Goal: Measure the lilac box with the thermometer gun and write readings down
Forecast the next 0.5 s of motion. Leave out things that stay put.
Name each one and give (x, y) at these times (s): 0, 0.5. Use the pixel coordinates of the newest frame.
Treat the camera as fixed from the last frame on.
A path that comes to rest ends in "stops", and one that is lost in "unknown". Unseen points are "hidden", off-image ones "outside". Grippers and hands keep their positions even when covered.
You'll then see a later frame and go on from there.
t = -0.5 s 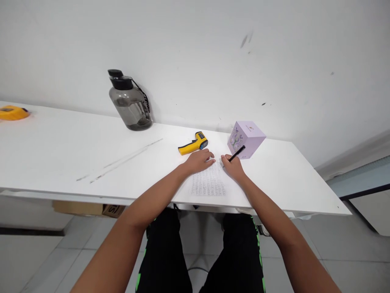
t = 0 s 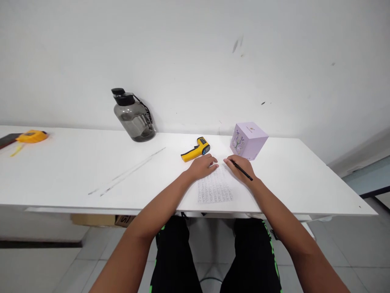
black pen: (241, 169) (219, 173)

